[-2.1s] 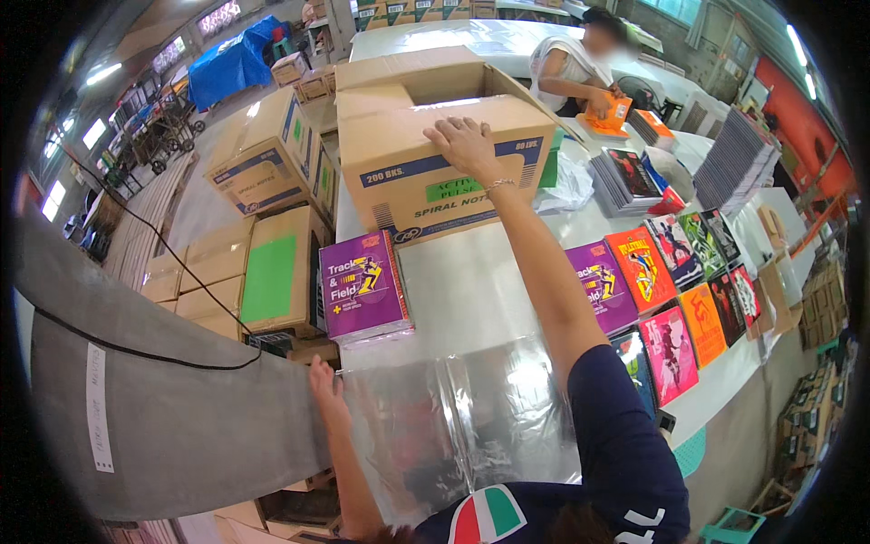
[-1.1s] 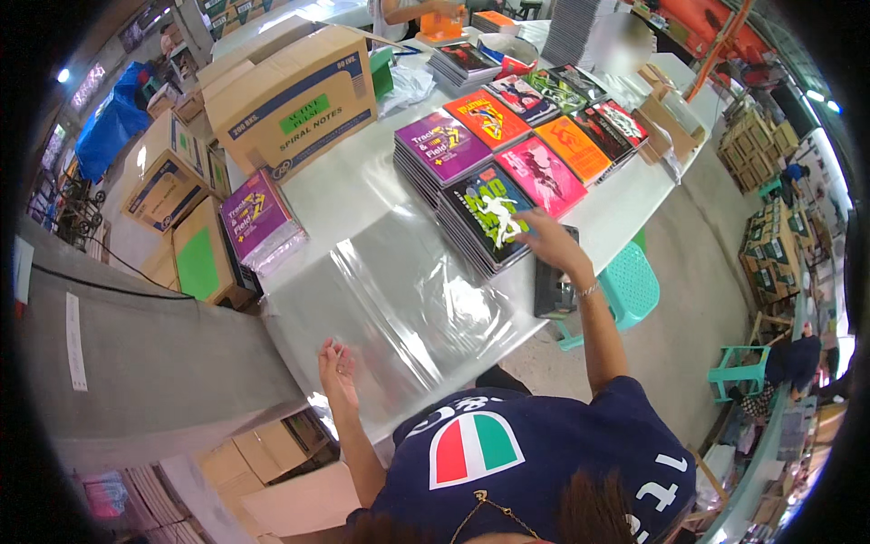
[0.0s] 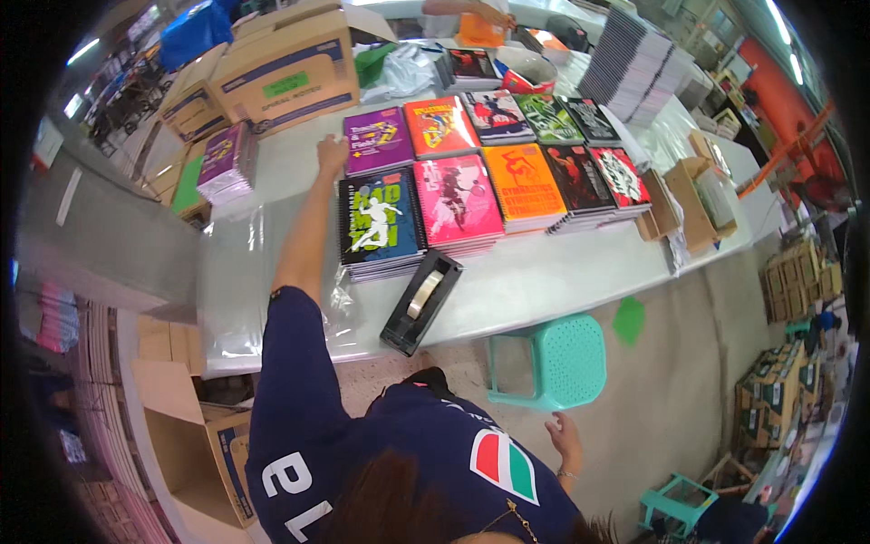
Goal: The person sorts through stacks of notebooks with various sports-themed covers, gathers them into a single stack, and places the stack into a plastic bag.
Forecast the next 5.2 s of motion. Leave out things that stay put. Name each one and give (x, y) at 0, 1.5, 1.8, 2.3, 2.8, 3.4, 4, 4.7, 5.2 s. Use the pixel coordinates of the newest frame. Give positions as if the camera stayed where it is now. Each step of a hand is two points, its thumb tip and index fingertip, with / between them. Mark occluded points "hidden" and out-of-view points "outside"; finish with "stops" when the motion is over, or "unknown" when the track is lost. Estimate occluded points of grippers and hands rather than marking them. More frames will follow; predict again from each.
purple track and field notebook: (377, 139) (541, 267) stops
orange-red volleyball notebook: (439, 125) (439, 125) (447, 136) (436, 145) (477, 110) (562, 327) stops
white and navy karate notebook: (496, 116) (496, 116) (502, 127) (525, 107) (657, 207) (585, 199) stops
black jiujitsu notebook: (593, 120) (593, 120) (593, 120) (593, 120) (593, 120) (593, 120) (601, 130) (700, 244) (594, 240)
green soccer notebook: (549, 118) (549, 118) (549, 118) (549, 118) (549, 118) (549, 118) (548, 131) (554, 135) (545, 136)
left hand: (347, 137)/(332, 136) (504, 245)/(511, 238) (451, 150)/(409, 143) (429, 128)/(393, 121) (425, 35)/(412, 32) (538, 217)/(518, 193) (545, 128)/(510, 113) (535, 124)/(516, 103) (515, 122)/(502, 101)
right hand: (544, 425)/(553, 415) (573, 181)/(568, 175) (511, 147)/(533, 130) (548, 123)/(554, 118) (705, 200)/(707, 189) (625, 171)/(623, 167) (626, 140)/(630, 140) (733, 232)/(725, 219) (612, 233)/(607, 222)

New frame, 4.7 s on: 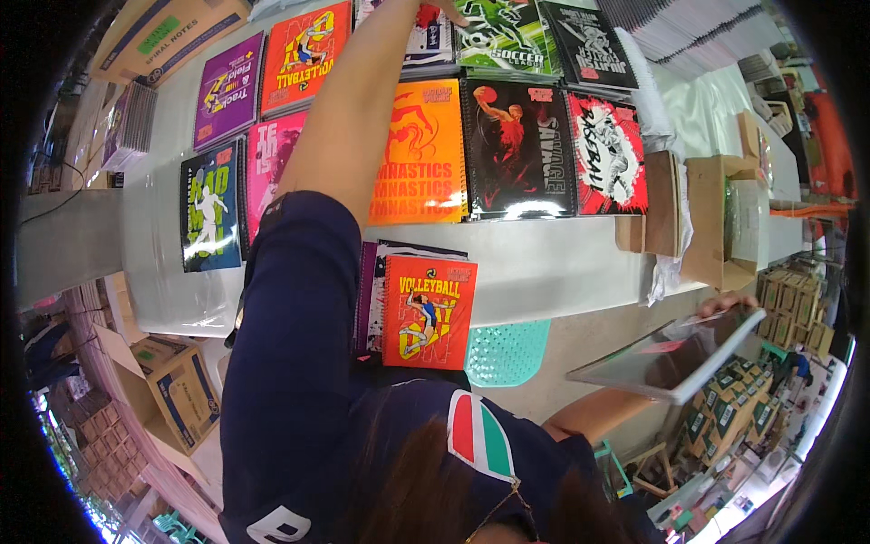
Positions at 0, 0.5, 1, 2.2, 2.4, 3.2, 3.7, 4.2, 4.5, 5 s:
black jiujitsu notebook: (669, 354) (451, 307) (451, 307) (451, 307) (451, 307) (451, 307) (462, 302) (460, 316) (479, 308) (470, 295)
green soccer notebook: (504, 34) (498, 31) (502, 28) (413, 305) (413, 305) (413, 305) (418, 294) (382, 311) (438, 309) (436, 316)
left hand: (466, 17)/outside (446, 10)/outside outside (380, 154)/(362, 124) (399, 121)/(375, 83) (362, 175)/(348, 149) (392, 307)/(368, 277) (357, 323)/(345, 295) (406, 327)/(397, 294) (407, 332)/(392, 299)
right hand: (740, 321)/(741, 290) (533, 248)/(530, 226) (632, 174)/(642, 166) (650, 178)/(661, 178) (649, 180)/(657, 181) (617, 214)/(633, 213) (474, 272)/(488, 248) (508, 276)/(516, 256) (489, 279)/(492, 258) (485, 280)/(488, 263)

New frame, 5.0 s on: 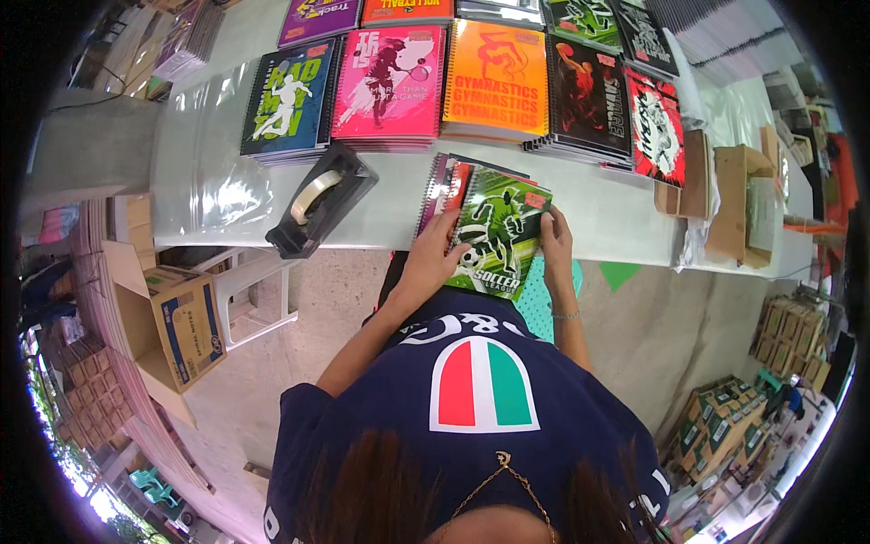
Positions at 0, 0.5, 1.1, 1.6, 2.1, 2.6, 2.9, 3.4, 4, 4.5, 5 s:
black jiujitsu notebook: (541, 211) (553, 205) (539, 230) (539, 230) hidden hidden hidden hidden hidden hidden hidden
red baseball notebook: (657, 126) (657, 126) (660, 130) (677, 158) (537, 221) (423, 207) (423, 207) (423, 207) hidden hidden hidden
black savage basketball notebook: (590, 95) (590, 95) (592, 97) (582, 95) (598, 42) (475, 239) (475, 239) (475, 239) hidden hidden hidden
orange gymnastics notebook: (498, 78) (498, 78) (498, 78) (498, 78) (498, 78) (495, 77) (500, 77) (507, 78) (507, 167) stops
pink tennis notebook: (390, 83) (390, 83) (390, 83) (390, 83) (390, 83) (390, 83) (390, 82) (392, 80) (434, 180) (478, 262) (478, 262)
blue badminton notebook: (290, 98) (290, 98) (290, 98) (290, 98) (290, 98) (290, 98) (290, 98) (290, 98) (290, 98) (283, 96) (488, 223)
left hand: (466, 249)/(457, 214) (471, 258)/(461, 219) (570, 62)/(552, 25) (559, 52)/(547, 29) outside (439, 128)/(404, 88) (429, 71)/(383, 48) (373, 63)/(350, 29) (340, 100)/(319, 93) (257, 101)/(243, 108) (422, 199)/(405, 197)
right hand: (545, 214)/(545, 204) (547, 215)/(547, 204) (671, 174)/(683, 178) (678, 195)/(686, 188) (609, 189)/(603, 169) (477, 40)/(474, 18) (467, 36)/(471, 12) (528, 21)/outside (555, 259)/(561, 253) (527, 253)/(536, 238) (563, 225)/(553, 223)

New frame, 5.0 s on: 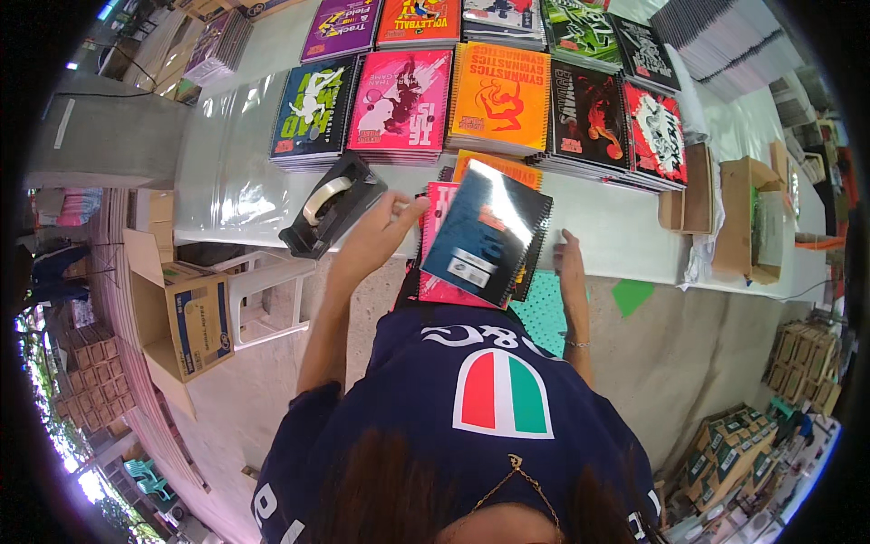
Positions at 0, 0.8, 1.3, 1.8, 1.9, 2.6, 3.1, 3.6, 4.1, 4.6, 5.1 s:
orange gymnastics notebook: (500, 171) (471, 218) (279, 273) hidden hidden hidden hidden hidden hidden hidden hidden
pink tennis notebook: (438, 245) (346, 279) (161, 347) hidden hidden hidden hidden hidden hidden hidden hidden
blue badminton notebook: (487, 233) (456, 279) (307, 318) (201, 204) (201, 193) (209, 181) (216, 179) (225, 184) (221, 178) (217, 172) (213, 165)
left hand: (424, 206)/(411, 207) (448, 269)/(439, 228) (299, 317)/(290, 256) (193, 216)/(184, 186) (194, 206)/(181, 172) (203, 194)/(199, 157) (205, 187)/(199, 155) (208, 195)/(204, 162) (209, 194)/(209, 167) (213, 202)/(216, 190) (202, 174)/(206, 152)
right hand: (565, 240)/(556, 239) (490, 278)/(504, 258) (348, 323)/(372, 289) (225, 205)/(228, 190) (223, 194)/(226, 161) (238, 180)/(248, 139) (252, 186)/(261, 157) (263, 191)/(269, 171) (247, 191)/(261, 167) (261, 202)/(268, 179) (233, 174)/(255, 148)

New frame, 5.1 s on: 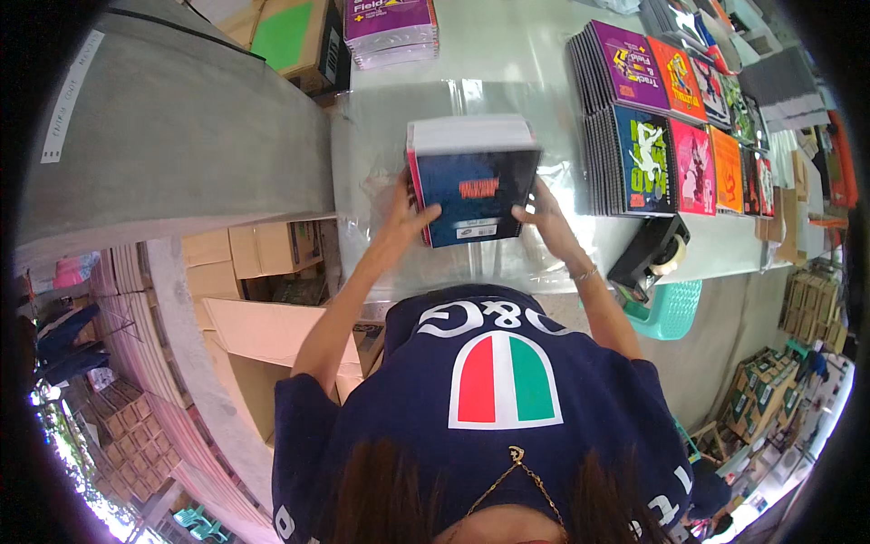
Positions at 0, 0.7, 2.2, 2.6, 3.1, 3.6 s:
blue badminton notebook: (474, 194) (469, 164) stops
left hand: (439, 205)/(411, 168) (441, 159)/(436, 152) (377, 219)/(353, 206) (366, 238)/(349, 234) (361, 238)/(356, 238) (357, 244)/(346, 230)
right hand: (511, 209)/(516, 173) (506, 171)/(504, 162) (567, 220)/(575, 216) (582, 234)/(583, 234) stops

